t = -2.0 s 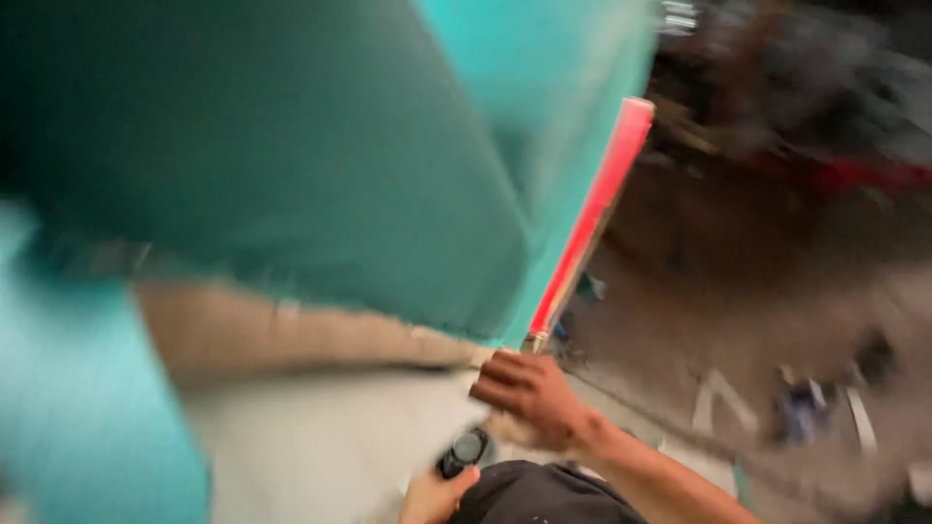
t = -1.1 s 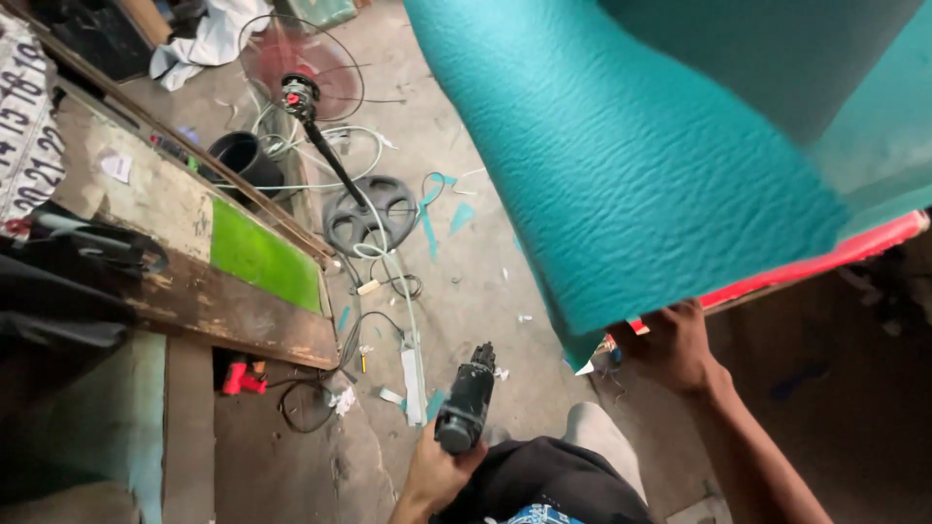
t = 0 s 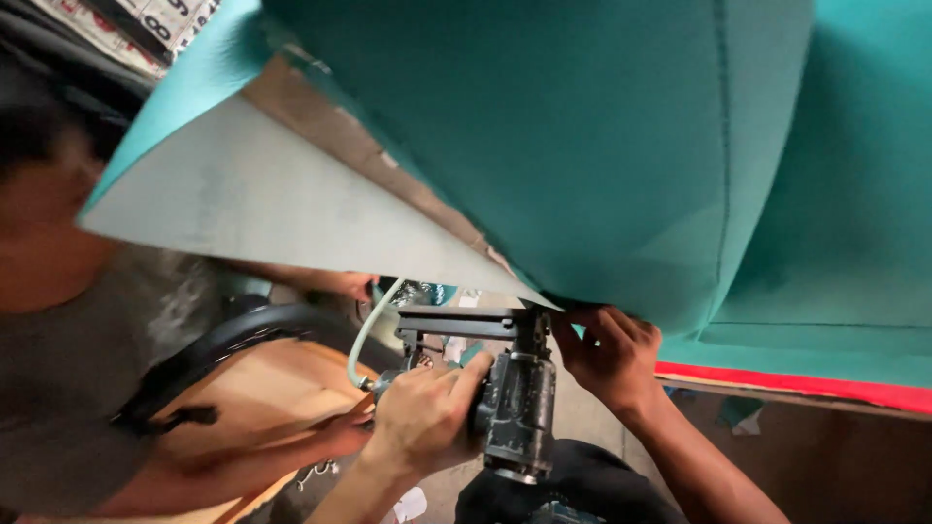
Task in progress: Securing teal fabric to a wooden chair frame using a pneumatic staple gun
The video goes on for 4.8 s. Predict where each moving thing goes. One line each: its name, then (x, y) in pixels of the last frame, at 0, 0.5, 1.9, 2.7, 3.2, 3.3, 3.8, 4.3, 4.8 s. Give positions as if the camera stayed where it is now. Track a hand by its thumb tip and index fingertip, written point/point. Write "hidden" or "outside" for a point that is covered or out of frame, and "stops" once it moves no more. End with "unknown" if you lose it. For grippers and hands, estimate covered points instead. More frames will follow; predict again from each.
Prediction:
black pneumatic staple gun: (502, 386) (500, 375) (462, 430) (475, 453) (480, 430) (491, 421) (461, 391) (485, 284) (511, 298)
teal vinyl fabric sheet: (262, 196) (339, 165) (637, 142) (592, 179) (577, 182) (592, 179) (301, 260) (600, 180) (608, 177)
left hand: (483, 412)/(487, 357) (479, 404)/(474, 369) (458, 428)/(472, 419) (477, 467)/(477, 432) (486, 465)/(475, 405) (498, 461)/(482, 398) (483, 407)/(467, 394) (513, 294)/(488, 291) (532, 313)/(515, 303)
right hand: (558, 311)/(569, 328) (546, 303)/(551, 318) (551, 329)/(592, 351) (558, 340)/(546, 336) (547, 326)/(572, 352) (548, 328)/(541, 332) (496, 343)/(527, 331) (520, 333)/(543, 326) (525, 344)/(544, 338)

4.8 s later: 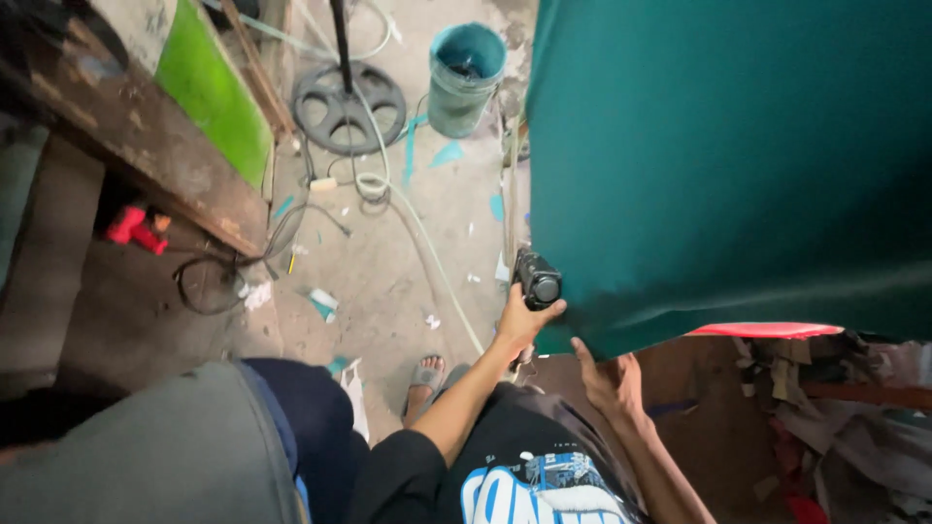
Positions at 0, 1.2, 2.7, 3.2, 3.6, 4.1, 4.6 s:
black pneumatic staple gun: (537, 279) (563, 395) (574, 383) (576, 399) (590, 388) (598, 377) (590, 374)
teal vinyl fabric sheet: (706, 175) (380, 137) (558, 170) (612, 187) (619, 188) (592, 173) (614, 182)
left hand: (569, 301)/(533, 283) (573, 437)/(556, 375) (570, 421)/(562, 375) (556, 439)/(569, 384) (570, 415)/(578, 369) (588, 411)/(578, 362) (578, 397)/(571, 360)
right hand: (576, 338)/(592, 331) (612, 328)/(618, 340) (629, 329)/(638, 321) (628, 320)/(650, 335) (638, 316)/(648, 329) stops

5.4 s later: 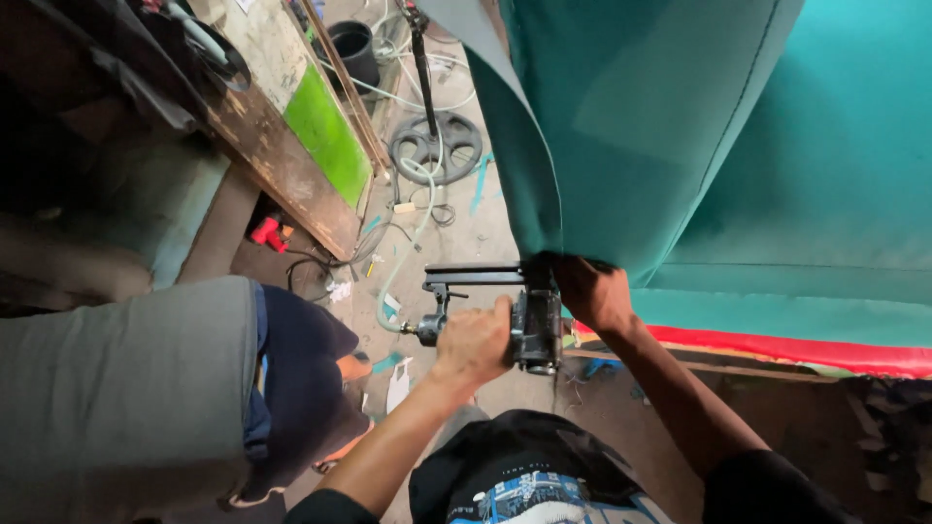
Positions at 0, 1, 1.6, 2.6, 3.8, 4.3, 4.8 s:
black pneumatic staple gun: (520, 317) (501, 331) (514, 313) (521, 299) hidden hidden (457, 366)
teal vinyl fabric sheet: (517, 138) (497, 131) (501, 121) (515, 114) (610, 96) (625, 102) (580, 96)
left hand: (503, 336)/(505, 305) (484, 354)/(493, 304) (495, 335)/(501, 289) (496, 324)/(495, 296) unknown
right hand: (556, 265)/(561, 277) (540, 252)/(556, 258) (555, 248)/(564, 260) (558, 247)/(566, 258) unknown

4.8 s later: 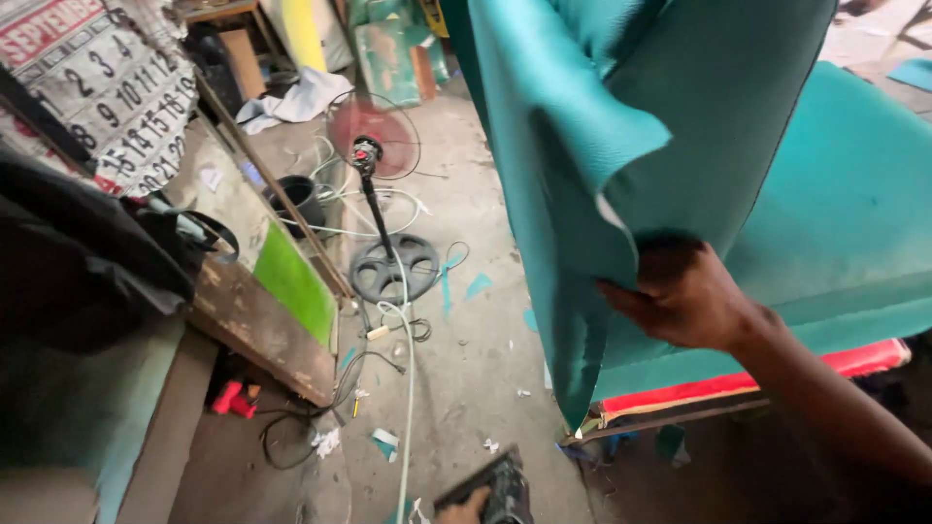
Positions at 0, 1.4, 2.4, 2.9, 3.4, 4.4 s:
black pneumatic staple gun: (497, 488) (565, 372) (558, 393) (563, 391) (552, 397) (486, 343)
teal vinyl fabric sheet: (561, 211) (513, 238) (510, 238) (504, 245) (521, 231) (533, 217)
left hand: (492, 513)/(490, 486) (559, 403)/(537, 355) (550, 421)/(534, 377) (550, 413)/(538, 389) (532, 429)/(526, 397) (423, 364)/(462, 293)
right hand: (605, 284)/(653, 300) (601, 272)/(622, 283) (595, 301)/(623, 319) (603, 299)/(623, 318) (603, 297)/(617, 317) (598, 198)/(620, 207)

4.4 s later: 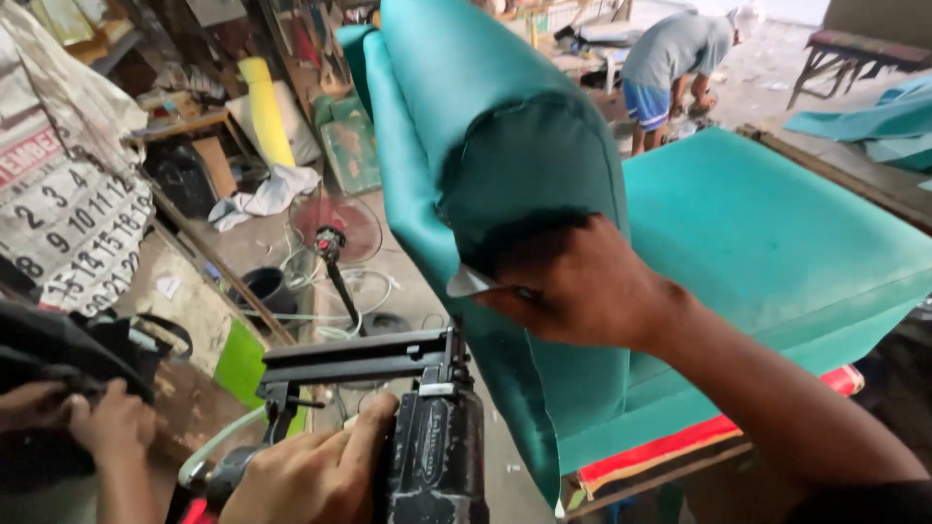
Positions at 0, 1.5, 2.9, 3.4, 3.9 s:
black pneumatic staple gun: (415, 434) (446, 445) (471, 481) (448, 497) (434, 507)
teal vinyl fabric sheet: (466, 298) (470, 281) (460, 299) (456, 293) (444, 292)
left hand: (355, 464)/(387, 388) (404, 485)/(403, 414) outside/(433, 486) unknown
right hand: (486, 292)/(511, 296) (506, 317)/(540, 301) (495, 298)/(549, 312) (487, 263)/(530, 258) (475, 261)/(526, 235)

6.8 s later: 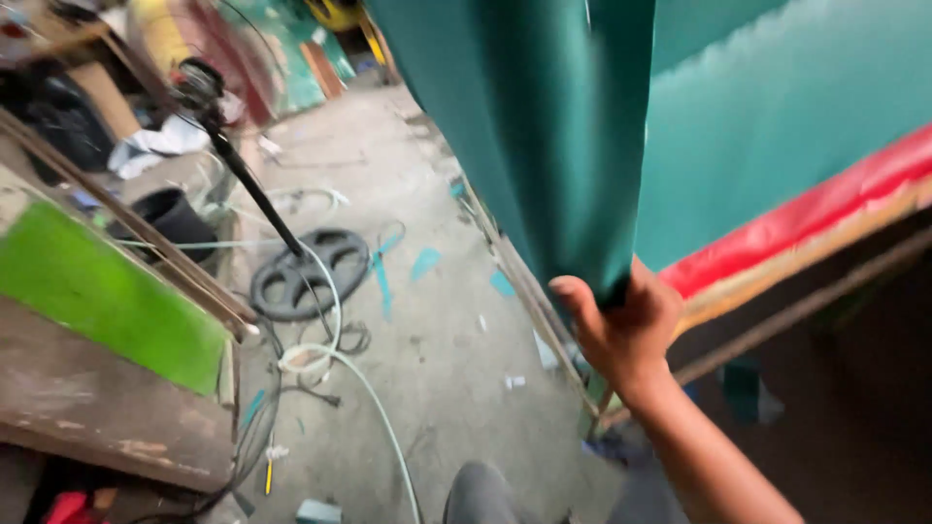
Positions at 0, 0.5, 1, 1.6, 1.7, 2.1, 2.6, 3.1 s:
black pneumatic staple gun: hidden hidden (458, 492) (572, 487) (587, 489) (601, 435) (596, 409) (590, 450)
teal vinyl fabric sheet: (546, 131) (567, 133) (501, 131) (490, 158) (488, 163) (478, 187) (472, 179) (476, 192)
right hand: (563, 287)/(612, 309) (636, 308)/(672, 326) (596, 307)/(632, 313) (603, 339)/(635, 346) (608, 336)/(645, 347) (608, 316)/(639, 333) (606, 313)/(637, 330) (620, 326)/(650, 349)

